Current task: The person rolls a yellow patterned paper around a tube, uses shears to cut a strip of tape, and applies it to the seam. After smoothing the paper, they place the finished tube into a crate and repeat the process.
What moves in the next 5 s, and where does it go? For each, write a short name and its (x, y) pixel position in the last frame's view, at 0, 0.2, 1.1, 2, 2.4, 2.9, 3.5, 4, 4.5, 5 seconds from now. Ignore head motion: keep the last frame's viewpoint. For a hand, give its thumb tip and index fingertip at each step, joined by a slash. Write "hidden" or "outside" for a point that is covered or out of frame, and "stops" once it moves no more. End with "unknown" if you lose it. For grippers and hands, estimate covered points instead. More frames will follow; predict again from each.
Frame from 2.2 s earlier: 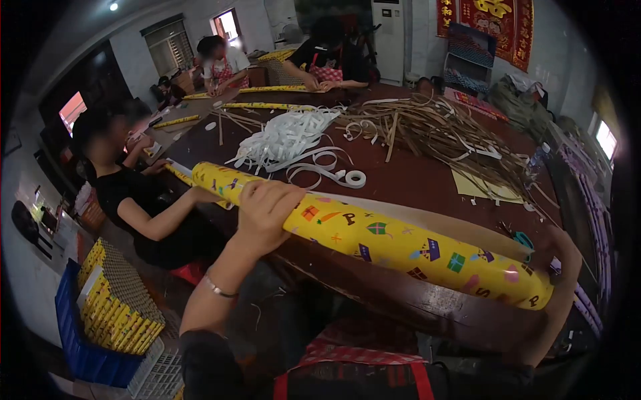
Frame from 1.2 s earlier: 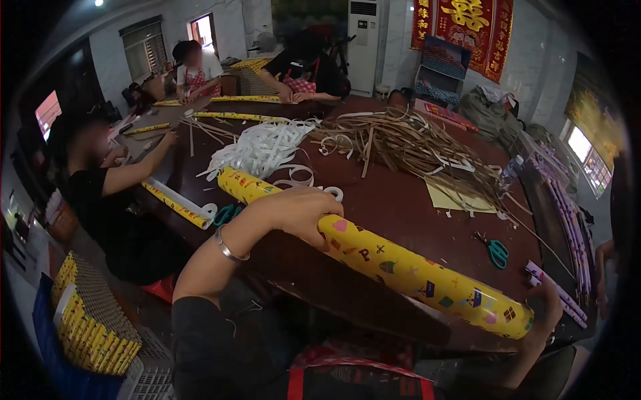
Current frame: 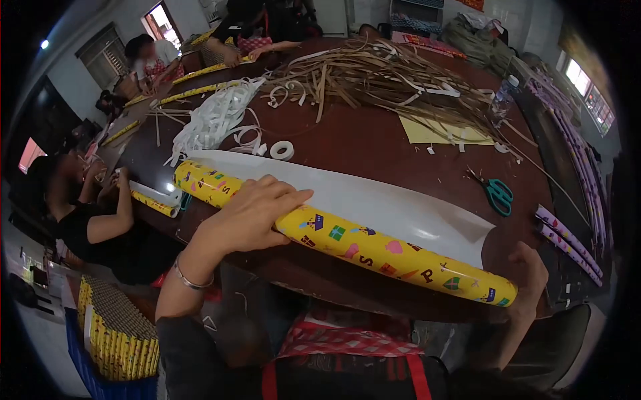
yellow patterned wrapping paper roll: (335, 235) (343, 227) (332, 228) (328, 240) (323, 237) (133, 39) (214, 76) (241, 122) (264, 116) (263, 127)
left hand: (288, 233)/(309, 194) (295, 227)/(310, 202) (293, 213)/(302, 194) (289, 241)/(303, 222) (296, 233)/(307, 213) (126, 21)/(119, 1) (136, 72)/(152, 62) (177, 97)/(189, 89) (193, 85)/(200, 81) (194, 91)/(207, 83)
right hand: (493, 277)/(518, 244) (489, 280)/(516, 246) (492, 275)/(506, 244) (499, 282)/(525, 256) (507, 283)/(533, 253) (549, 227)/(573, 193) (376, 133)/(368, 91) (370, 144)/(361, 108) (367, 150)/(351, 108) (361, 171)/(343, 130)

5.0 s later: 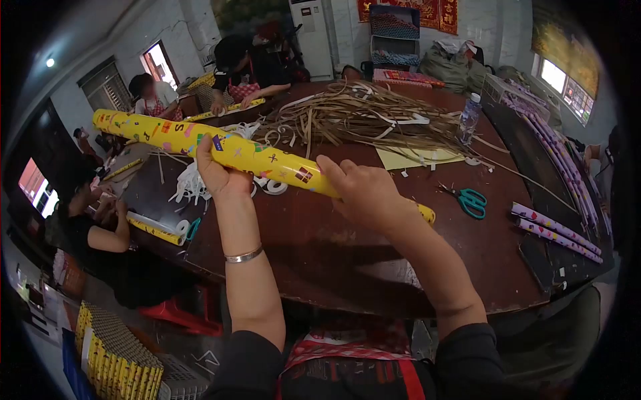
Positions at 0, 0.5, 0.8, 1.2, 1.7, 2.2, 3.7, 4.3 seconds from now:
yellow patterned wrapping paper roll: (262, 160) (264, 160) (259, 162) (300, 215) (337, 204) (304, 185) (304, 67) (196, 50)
left hand: (209, 131)/(218, 126) (240, 133)/(244, 136) (251, 139)/(251, 141) (218, 149)/(221, 148) (204, 150)/(209, 150) (252, 148)/(253, 150) (308, 6)/(307, 15) (214, 71)/(224, 42)
right hand: (339, 190)/(323, 159) (342, 200)/(328, 166) (347, 211)/(333, 165) (428, 225)/(427, 202) (503, 294)/(513, 208) (358, 238)/(386, 177) (404, 224)/(442, 200) (426, 241)/(433, 187)

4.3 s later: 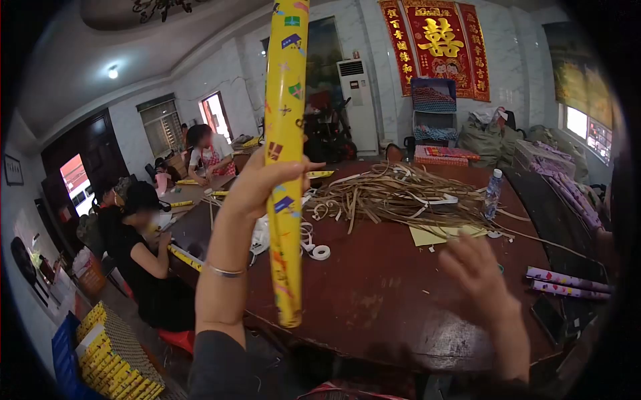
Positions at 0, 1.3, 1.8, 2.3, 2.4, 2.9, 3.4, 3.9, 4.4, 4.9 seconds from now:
yellow patterned wrapping paper roll: (284, 145) (357, 235) (273, 222) (278, 201) (256, 213) (290, 224) (330, 222) (313, 234) (310, 245) (306, 247)
left hand: (299, 166)/(302, 140) (294, 330)/(309, 306) (272, 225)/(290, 203) (242, 164)/(254, 161) (245, 170)/(253, 167) (265, 173)/(274, 174) (269, 181)/(282, 177) (286, 219)/(295, 213) (292, 225)/(297, 227) (288, 224)/(293, 224)
right hand: (436, 299)/(441, 256) (427, 105)/(432, 119) (448, 92)/(456, 81) (430, 277)/(436, 242) (427, 283)/(433, 247) (417, 275)/(431, 233) (421, 268)/(429, 229) (456, 281)/(465, 259) (457, 272)/(460, 256) (438, 315)/(440, 287)

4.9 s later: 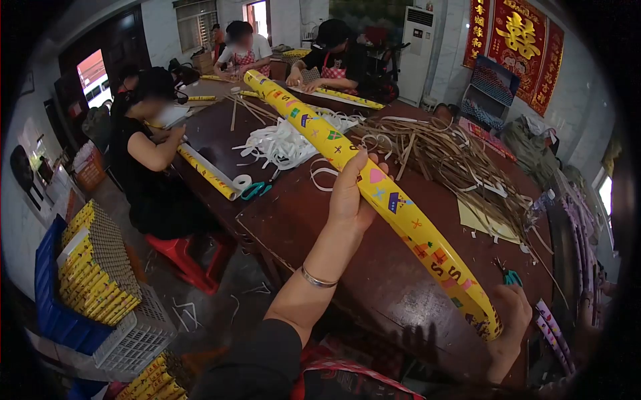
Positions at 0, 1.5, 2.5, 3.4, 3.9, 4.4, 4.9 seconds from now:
yellow patterned wrapping paper roll: (376, 188) (355, 170) (354, 168) (384, 189) (387, 190) (388, 193) (266, 148)
left hand: (360, 150)/(364, 151) (352, 152)/(365, 146) (367, 174)/(379, 158) (401, 182)/(405, 184) (390, 177)/(397, 169) (402, 182)/(405, 185) (288, 116)/(288, 106)
right hand: (480, 318)/(497, 292) (493, 293)/(507, 276) (465, 308)/(487, 287) (502, 311)/(521, 297) (482, 325)/(515, 302) (500, 309)/(522, 291) (490, 297)/(509, 280)

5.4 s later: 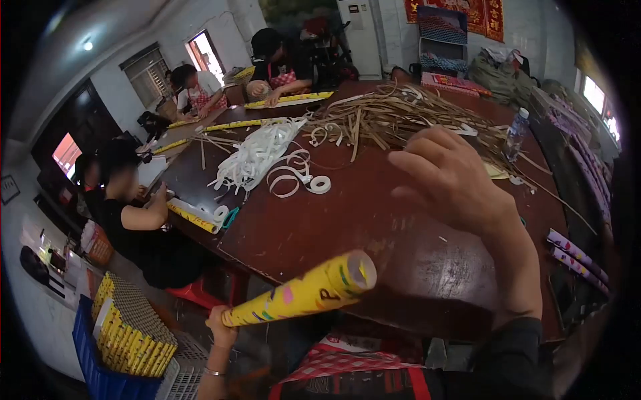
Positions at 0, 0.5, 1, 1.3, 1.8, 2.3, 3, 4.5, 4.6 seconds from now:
yellow patterned wrapping paper roll: (290, 298) (305, 300) (274, 306) (267, 306) (287, 307) (305, 335) (280, 318) (264, 322) (270, 331)
left hand: (237, 315)/(227, 309) (255, 316)/(248, 307) (191, 297)/(184, 299) (180, 301)/(171, 304) (206, 334)/(203, 316) (229, 365)/(237, 350) (205, 325)/(198, 309) (209, 314)/(202, 299) (216, 332)/(215, 315)
right hand: (401, 189)/(402, 161) (386, 254)/(368, 226) (402, 272)/(390, 253) (403, 259)/(386, 245) (427, 215)/(416, 200) (435, 265)/(408, 279) (434, 266)/(417, 261) (441, 295)/(412, 292) (436, 296)/(409, 296)

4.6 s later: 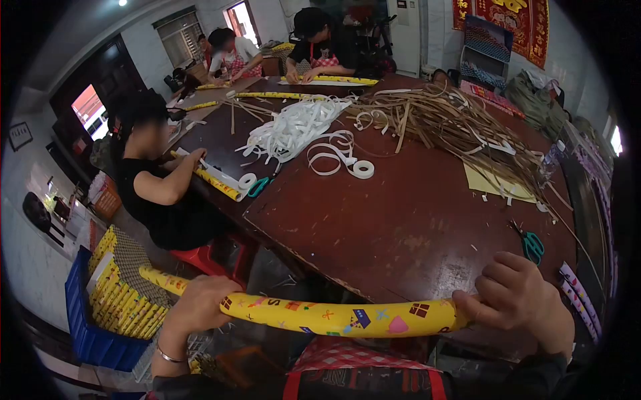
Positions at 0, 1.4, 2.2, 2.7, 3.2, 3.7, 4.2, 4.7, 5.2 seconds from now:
yellow patterned wrapping paper roll: (306, 317) (326, 329) (292, 267) (320, 296) (319, 329) (293, 318) (276, 324) (270, 312) (265, 321)
left hand: (233, 309)/(236, 290) (264, 352)/(279, 339) (264, 345)/(276, 332) (263, 341)/(273, 328) (264, 347)/(277, 335) (267, 331)/(265, 313) (256, 336)/(256, 318) (260, 319)/(256, 301) (256, 326)/(262, 309)
right hand: (475, 300)/(458, 296) (452, 295)/(454, 286) (445, 234)/(452, 214) (433, 246)/(417, 225) (428, 308)/(420, 302) (430, 299)/(415, 291) (430, 287)/(403, 281) (445, 263)/(428, 240) (437, 265)/(425, 241)

